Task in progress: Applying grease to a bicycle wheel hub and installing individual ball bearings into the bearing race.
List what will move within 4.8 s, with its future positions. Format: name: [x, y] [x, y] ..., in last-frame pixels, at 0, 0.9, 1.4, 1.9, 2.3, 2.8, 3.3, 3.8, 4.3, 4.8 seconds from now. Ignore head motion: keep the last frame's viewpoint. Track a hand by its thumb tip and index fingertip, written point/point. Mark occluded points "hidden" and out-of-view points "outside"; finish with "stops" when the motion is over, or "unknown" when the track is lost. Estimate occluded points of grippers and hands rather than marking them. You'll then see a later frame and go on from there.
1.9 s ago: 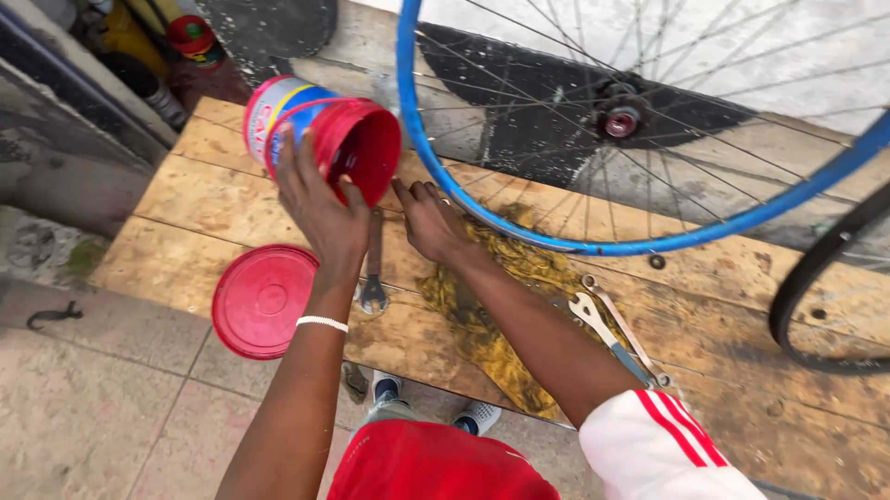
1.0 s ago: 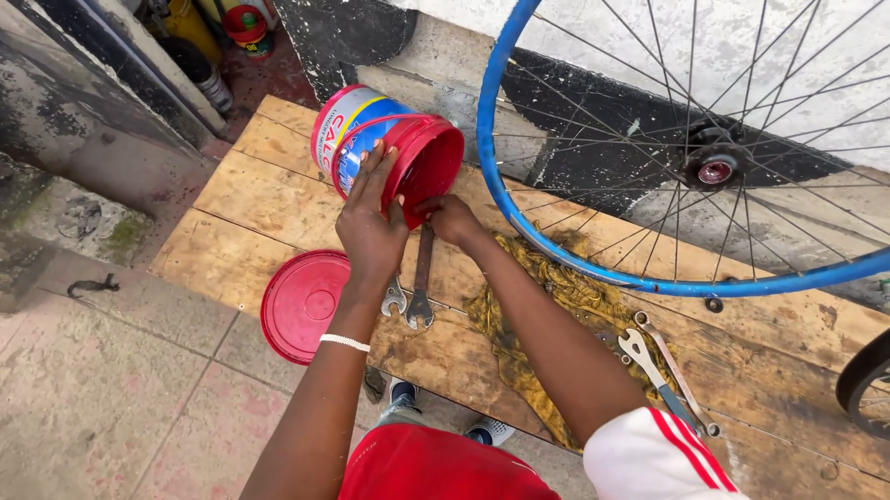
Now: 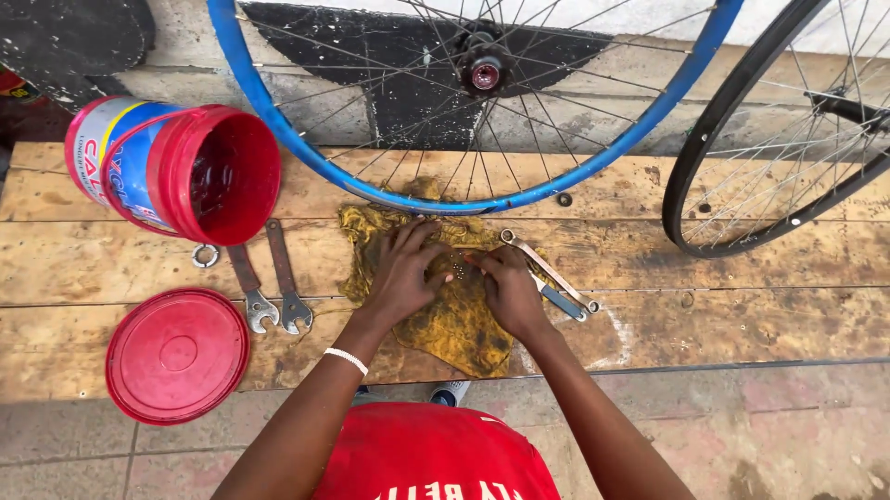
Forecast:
blue-rimmed bicycle wheel: [483, 67] [483, 67] [483, 67] [483, 67] [483, 67] [483, 67] [483, 67] [483, 67] [505, 27] [498, 70]
small steel ball bearings: hidden [474, 246] [466, 243] [472, 242] [476, 231] [477, 228] [498, 175] [513, 153] [556, 90] [518, 108]
left hand: [450, 275]/[449, 254] [451, 283]/[452, 253] [450, 283]/[452, 253] [452, 281]/[453, 253] [451, 282]/[452, 253] [452, 280]/[454, 252] [413, 124]/[374, 72] [453, 124]/[386, 61] [432, 78]/outside [398, 70]/outside
right hand: [488, 270]/[468, 259] [469, 256]/[470, 246] [476, 237]/[465, 243] [481, 235]/[471, 242] [489, 227]/[474, 233] [488, 238]/[476, 226] [509, 208]/[504, 178] [519, 191]/[513, 151] [529, 166]/[560, 95] [501, 174]/[521, 119]

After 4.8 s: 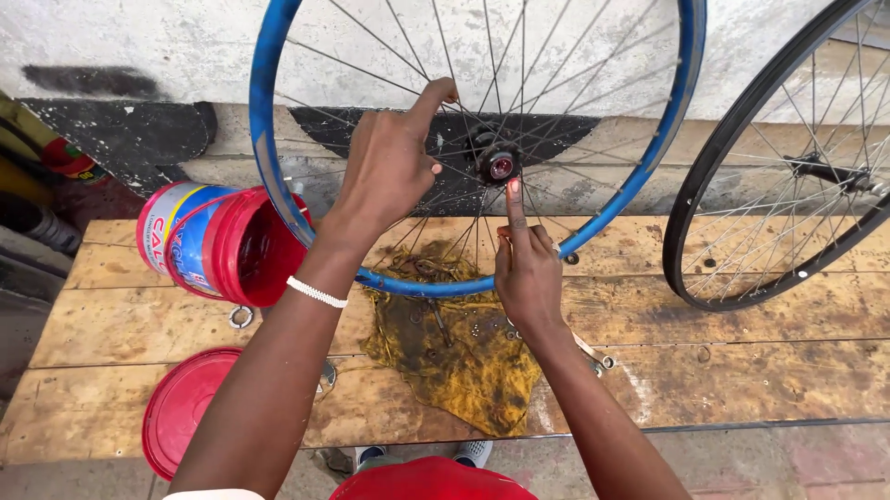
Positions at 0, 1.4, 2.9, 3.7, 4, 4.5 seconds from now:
left hand: [411, 159]/[450, 88] [413, 158]/[454, 96] [421, 155]/[451, 85] [420, 151]/[447, 80] [413, 157]/[429, 60] [503, 155]/[438, 166]
right hand: [502, 238]/[516, 192] [500, 246]/[502, 182] [516, 217]/[513, 214] [512, 241]/[512, 237] [511, 248]/[511, 241] [533, 238]/[544, 239]

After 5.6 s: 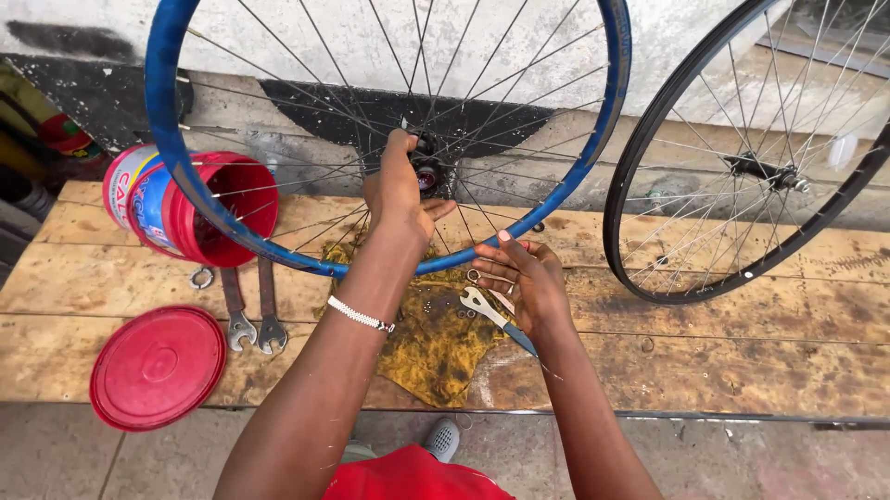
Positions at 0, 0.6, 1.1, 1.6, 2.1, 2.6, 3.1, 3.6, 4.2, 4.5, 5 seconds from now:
blue-rimmed bicycle wheel: [421, 162] [361, 228] [344, 267] [354, 260] [384, 227] [414, 146] [414, 122] stops
left hand: [416, 138]/[411, 165] [356, 262]/[352, 241] [320, 317]/[289, 252] [311, 312]/[278, 217] [196, 313]/[225, 285] [201, 168]/[215, 172] [215, 109]/[219, 114] [223, 94]/[230, 105] [222, 85]/[228, 101] stops
right hand: [502, 233]/[516, 244] [675, 263]/[715, 267] [398, 243]/[443, 232] [392, 201]/[440, 224] [421, 142]/[473, 166] [476, 57]/[509, 84] [478, 100]/[503, 85] [462, 159]/[464, 160] [389, 159]/[408, 117] [393, 166]/[403, 121] [381, 168]/[400, 122]

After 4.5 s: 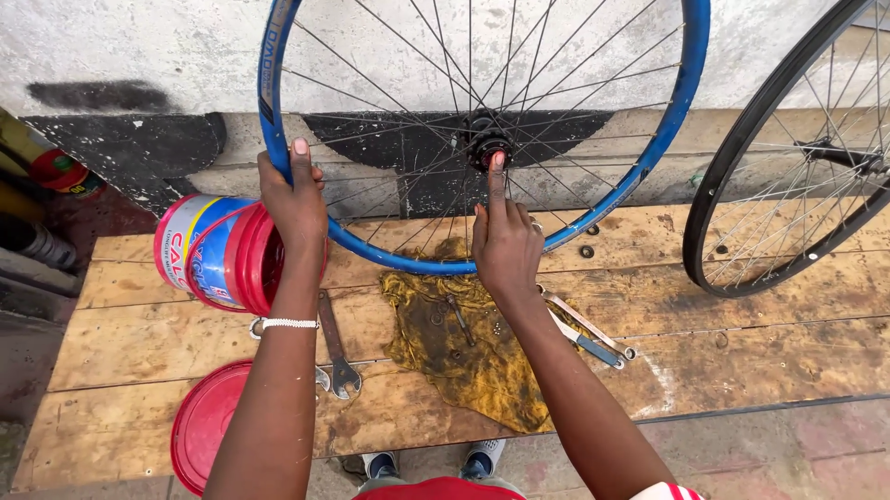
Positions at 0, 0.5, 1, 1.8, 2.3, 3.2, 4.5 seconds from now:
left hand: [295, 141]/[300, 157] [296, 141]/[300, 155] [297, 140]/[300, 152] [295, 140]/[300, 153] [367, 206]/[361, 195] [483, 349]/[485, 318] [442, 230]/[449, 219]
right hand: [482, 205]/[499, 160] [469, 208]/[494, 161] [463, 215]/[487, 164] [476, 209]/[493, 163] [513, 265]/[506, 244] [514, 346]/[503, 331] [531, 274]/[513, 282]

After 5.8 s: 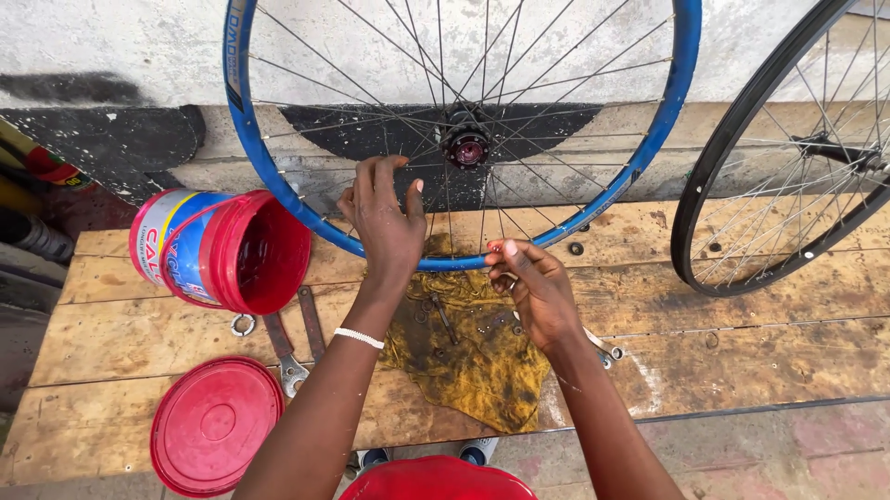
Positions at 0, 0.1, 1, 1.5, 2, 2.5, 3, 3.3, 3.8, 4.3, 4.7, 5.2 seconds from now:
small steel ball bearings: [494, 247] [497, 221] [462, 152] [463, 157] hidden hidden hidden hidden hidden hidden hidden hidden
left hand: [413, 181]/[406, 161] [412, 180]/[408, 162] [387, 179]/[404, 165] [390, 179]/[405, 169] [394, 181]/[407, 169] [397, 184]/[408, 169] [402, 194]/[404, 153] [446, 274]/[455, 264] [477, 353]/[470, 315] [477, 353]/[470, 314] [470, 322]/[462, 302] [430, 183]/[435, 141]
right hand: [510, 246]/[493, 242] [518, 231]/[500, 221] [495, 174]/[467, 158] [478, 195]/[466, 164] [462, 204]/[463, 158] [463, 204]/[469, 156] [506, 210]/[482, 195] [506, 286]/[498, 278] [498, 342]/[491, 330] [492, 337]/[494, 327] [503, 317]/[497, 315] [480, 208]/[487, 167]

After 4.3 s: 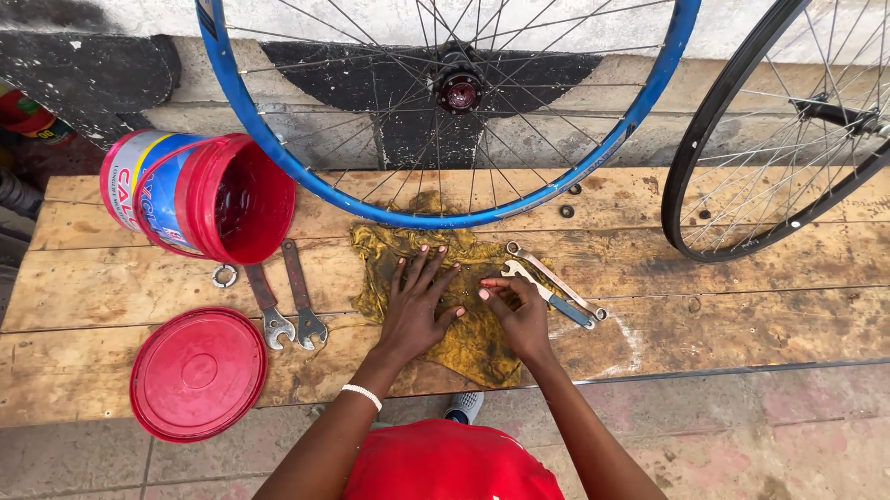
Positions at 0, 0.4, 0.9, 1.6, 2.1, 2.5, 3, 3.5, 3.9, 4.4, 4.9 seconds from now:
red grease bucket with blue label: [197, 196] [197, 196] [197, 196] [197, 196] [197, 196] [197, 196] [197, 196] [186, 189] [179, 195] [163, 195] [135, 189]
left hand: [463, 307]/[458, 269] [457, 275]/[450, 255] [419, 124]/[426, 75] [393, 120]/[424, 71] [396, 116]/[422, 71] [393, 119]/[424, 71] [313, 207]/[314, 177] [191, 198]/[185, 165] [167, 207]/[178, 180] [168, 208]/[176, 179] [182, 197]/[134, 177]
right hand: [479, 292]/[481, 283] [491, 271]/[485, 269] [470, 149]/[480, 104] [402, 144]/[459, 97] [394, 144]/[454, 98] [409, 164]/[450, 109] [357, 245]/[353, 230] [281, 238]/[266, 226] [249, 246]/[244, 239] [246, 242]/[243, 235] [304, 239]/[283, 237]

